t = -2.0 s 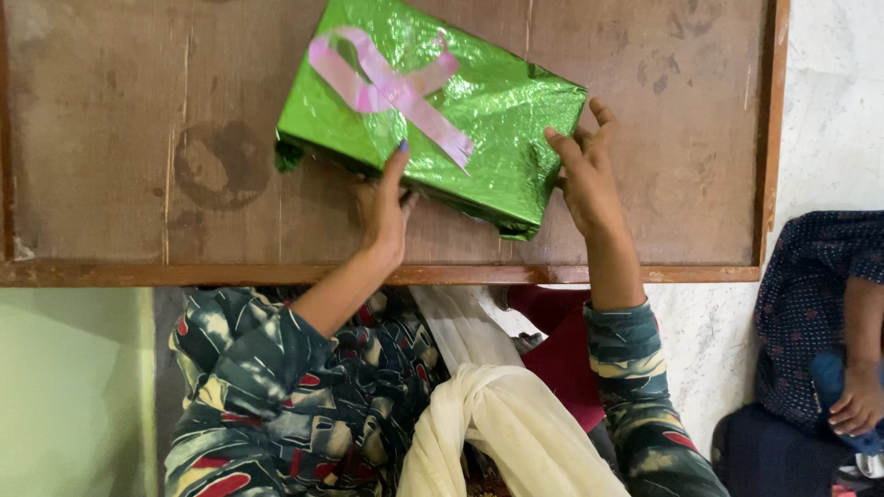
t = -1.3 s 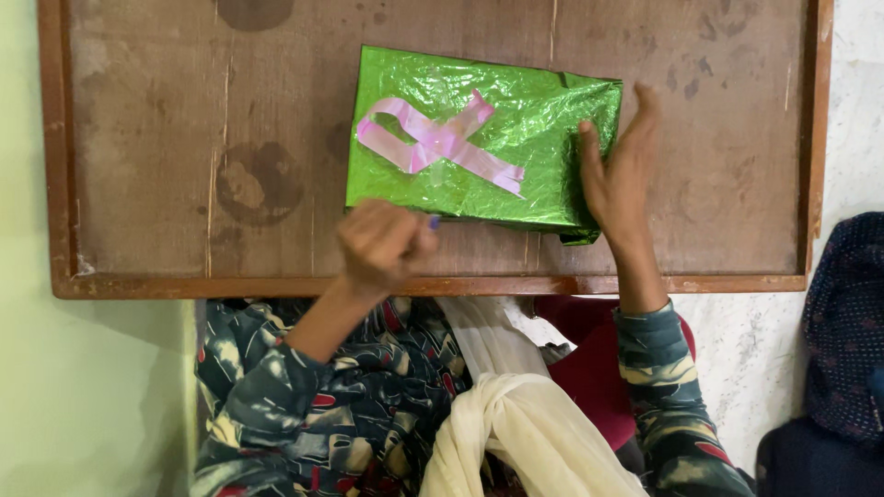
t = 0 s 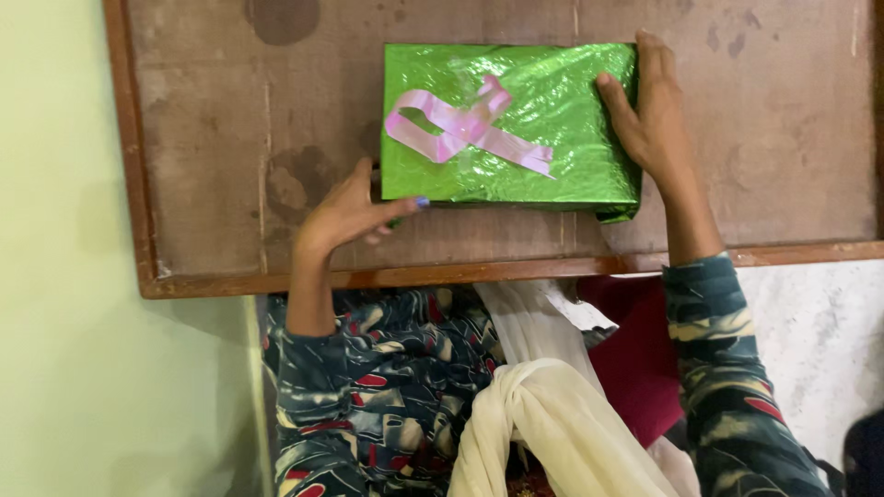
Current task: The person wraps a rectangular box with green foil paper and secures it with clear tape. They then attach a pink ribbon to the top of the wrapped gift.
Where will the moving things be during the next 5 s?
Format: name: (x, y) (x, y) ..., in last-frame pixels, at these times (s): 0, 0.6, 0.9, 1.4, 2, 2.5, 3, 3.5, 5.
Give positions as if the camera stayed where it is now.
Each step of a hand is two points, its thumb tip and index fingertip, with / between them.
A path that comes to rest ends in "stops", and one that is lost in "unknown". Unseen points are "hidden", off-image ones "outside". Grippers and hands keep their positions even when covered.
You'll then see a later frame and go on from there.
green foil-wrapped gift box: (510, 127) (456, 130) (450, 128) (483, 156) (497, 181) stops
pink ribbon loop: (464, 128) (425, 85) (436, 75) (470, 98) (492, 135) stops
left hand: (416, 203)/(373, 164) (387, 116)/(337, 96) (385, 124)/(374, 91) (409, 137)/(413, 104) (438, 149)/(435, 130) (455, 148)/(446, 137) (451, 146)/(446, 130) (517, 164)/(491, 125) (529, 182)/(504, 116)
right hand: (603, 79)/(643, 36) (557, 133)/(571, 105) (529, 158)/(533, 121) (598, 151)/(551, 156) (572, 126)/(584, 110) (556, 130)/(565, 108) (562, 124)/(571, 110) (565, 125)/(571, 117) (568, 133)/(570, 132)

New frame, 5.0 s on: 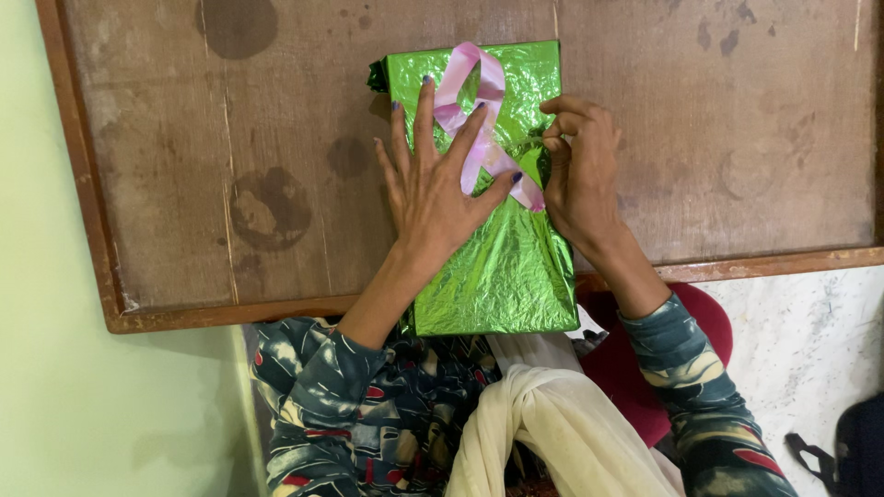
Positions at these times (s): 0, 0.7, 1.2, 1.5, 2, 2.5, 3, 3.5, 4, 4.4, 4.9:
strip of clear tape: (539, 137) (554, 145) (613, 135) (620, 156) (640, 151) (639, 155) (634, 158) (630, 161) (627, 159) (627, 159) (634, 150)
right hand: (552, 133)/(554, 132) (570, 137)/(572, 138) (645, 105)/(648, 97) (649, 132)/(660, 123) (641, 153)/(661, 118) (628, 156)/(671, 109) (628, 157)/(647, 143) (629, 157)/(642, 144) (621, 172)/(639, 140) (619, 185)/(641, 129) (618, 188)/(651, 109)

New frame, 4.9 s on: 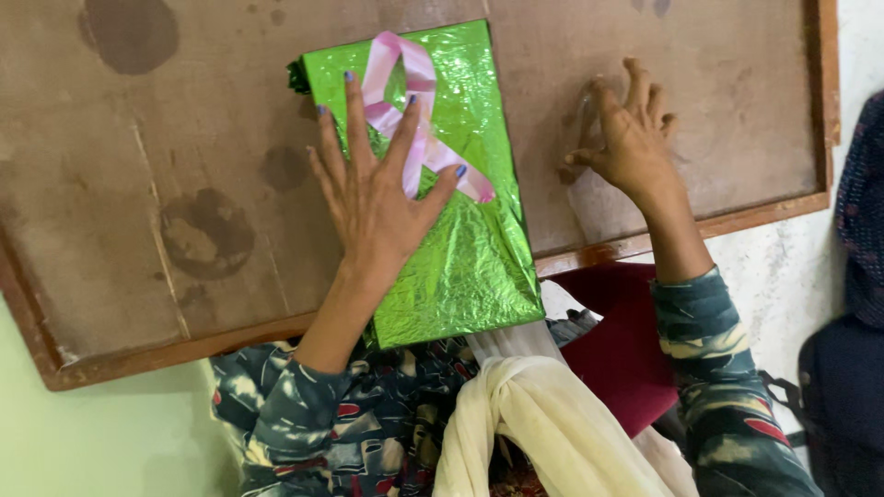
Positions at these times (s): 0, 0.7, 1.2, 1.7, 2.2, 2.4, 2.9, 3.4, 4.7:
left hand: (454, 175)/(413, 107) (431, 164)/(405, 106) (454, 179)/(413, 98) (462, 190)/(420, 99) (462, 189)/(421, 101) (458, 193)/(421, 101) (456, 199)/(420, 103) (458, 196)/(420, 104) (471, 189)/(424, 104)
right hand: (572, 165)/(596, 80) (452, 169)/(454, 137) (455, 158)/(442, 141) (443, 165)/(445, 145) (447, 154)/(442, 135) (444, 165)/(446, 145) (440, 168)/(443, 150) (443, 151)/(447, 130) (458, 117)/(463, 107)

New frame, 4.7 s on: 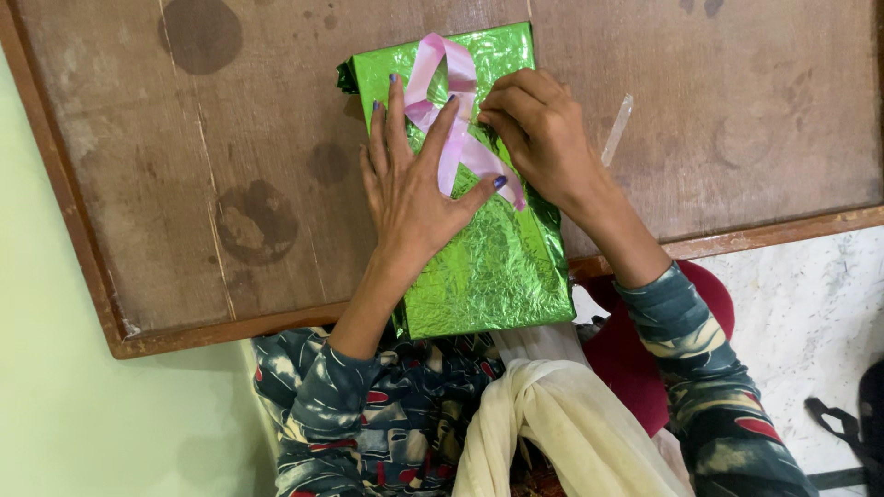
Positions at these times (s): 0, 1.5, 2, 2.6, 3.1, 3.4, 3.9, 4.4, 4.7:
strip of clear tape: (478, 117) (612, 102) (614, 101) (635, 78) (643, 107) (663, 87) (662, 73) (644, 106) (651, 113)
right hand: (485, 115)/(491, 106) (628, 99)/(624, 89) (623, 99)/(621, 88) (655, 74)/(645, 64) (666, 95)/(660, 84) (683, 86)/(672, 77) (690, 76)/(677, 66) (657, 108)/(654, 88) (652, 136)/(648, 96)

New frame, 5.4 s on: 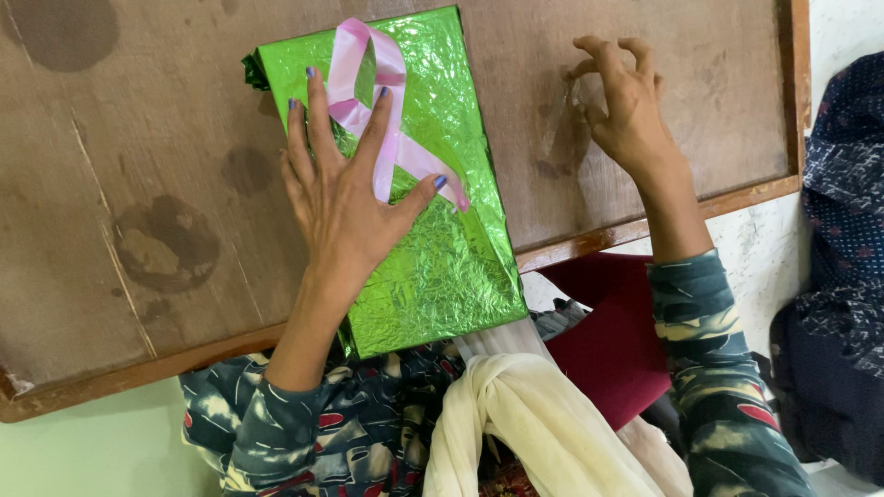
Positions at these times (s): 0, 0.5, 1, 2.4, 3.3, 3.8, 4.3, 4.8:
strip of clear tape: (577, 97) (578, 109) (579, 129) stops
left hand: (437, 190)/(386, 97) (434, 191)/(374, 96) (321, 168)/(317, 132) (331, 156)/(312, 156) (356, 154)/(346, 147) (342, 148)/(341, 141) (357, 151)/(354, 135) (372, 158)/(373, 139)
right hand: (594, 109)/(581, 44) (496, 137)/(498, 81) (398, 228)/(380, 191) (381, 218)/(386, 187) (382, 218)/(383, 183) (380, 210)/(382, 144) (377, 201)/(378, 132) (385, 174)/(373, 132)

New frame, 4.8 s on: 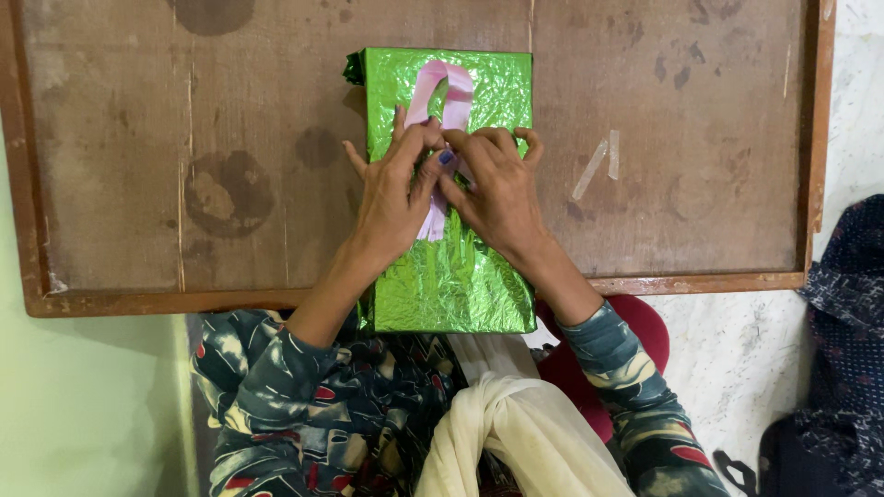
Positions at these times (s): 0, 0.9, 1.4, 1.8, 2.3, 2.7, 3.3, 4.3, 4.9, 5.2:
pink ribbon loop: (445, 142) (454, 147) (454, 150) (457, 152) (460, 153) (463, 157) (463, 156) (460, 143) stops
strip of clear tape: hidden (456, 149) (463, 152) (489, 140) (493, 138) (500, 137) (504, 130) (442, 154) (527, 148) (607, 126)
left hand: (439, 153)/(441, 142) (453, 177)/(444, 142) (452, 183)/(448, 141) (444, 185)/(435, 140) (442, 190)/(465, 149) (446, 193)/(459, 152) (446, 194)/(458, 154) (445, 200)/(459, 161) (445, 197)/(464, 150) (449, 198)/(465, 150)
right hand: (442, 172)/(446, 133) (463, 154)/(465, 142) (474, 153)/(476, 143) (516, 135)/(519, 122) (519, 130)/(525, 116) (527, 130)/(532, 115) (546, 121)/(546, 105) (457, 180)/(446, 152) (543, 153)/(546, 140) (612, 127)/(614, 118)

